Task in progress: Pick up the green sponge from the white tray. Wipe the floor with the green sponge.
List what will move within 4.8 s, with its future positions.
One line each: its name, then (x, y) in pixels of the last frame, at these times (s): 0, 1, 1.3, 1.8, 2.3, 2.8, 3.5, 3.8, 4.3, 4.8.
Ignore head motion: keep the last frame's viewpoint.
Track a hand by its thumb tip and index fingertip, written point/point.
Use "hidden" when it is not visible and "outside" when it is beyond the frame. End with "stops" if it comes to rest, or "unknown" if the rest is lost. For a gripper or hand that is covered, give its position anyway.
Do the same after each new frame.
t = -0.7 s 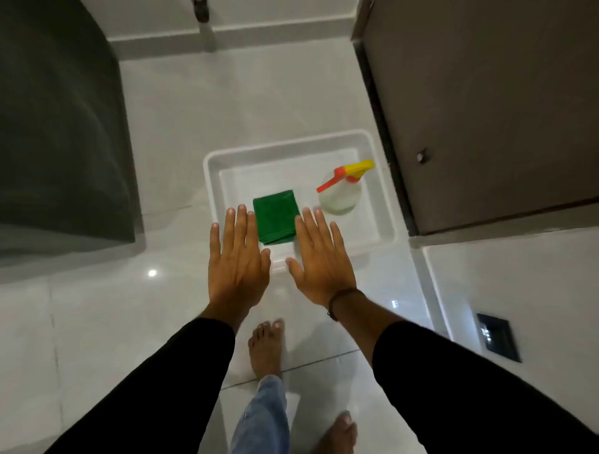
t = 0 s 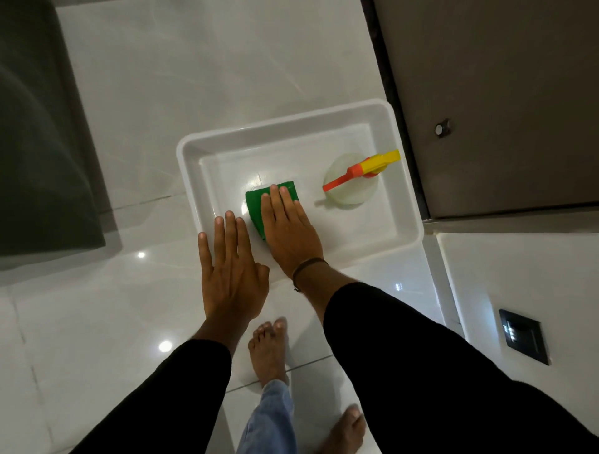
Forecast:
green sponge: (271, 208) (428, 329) (415, 297) (412, 289) (425, 290) (438, 341) (423, 284) (424, 289) (443, 357) (424, 289)
left hand: (253, 258)/(233, 221) (385, 328)/(376, 295) (377, 310)/(370, 283) (373, 310)/(363, 287) (370, 311)/(362, 287) stops
right hand: (272, 220)/(271, 192) (427, 326)/(431, 310) (426, 309)/(414, 282) (405, 298)/(409, 275) (420, 303)/(424, 278) (433, 362)/(438, 334) (415, 298)/(421, 273) (420, 310)/(425, 284) (435, 375)/(441, 346) (421, 311)/(425, 286)

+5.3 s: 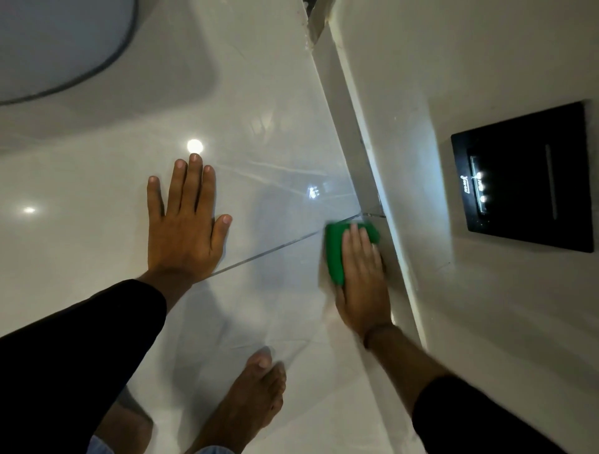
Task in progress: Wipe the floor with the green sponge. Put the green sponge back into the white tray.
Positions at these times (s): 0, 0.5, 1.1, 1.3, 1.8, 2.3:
green sponge: (350, 249) (339, 220) (363, 288) (299, 285) hidden hidden
left hand: (221, 214)/(200, 167) (219, 215)/(198, 168) (144, 260)/(108, 187) outside unknown
right hand: (339, 280)/(348, 234) (342, 267)/(349, 220) (383, 322)/(366, 269) (316, 340)/(293, 241) unknown

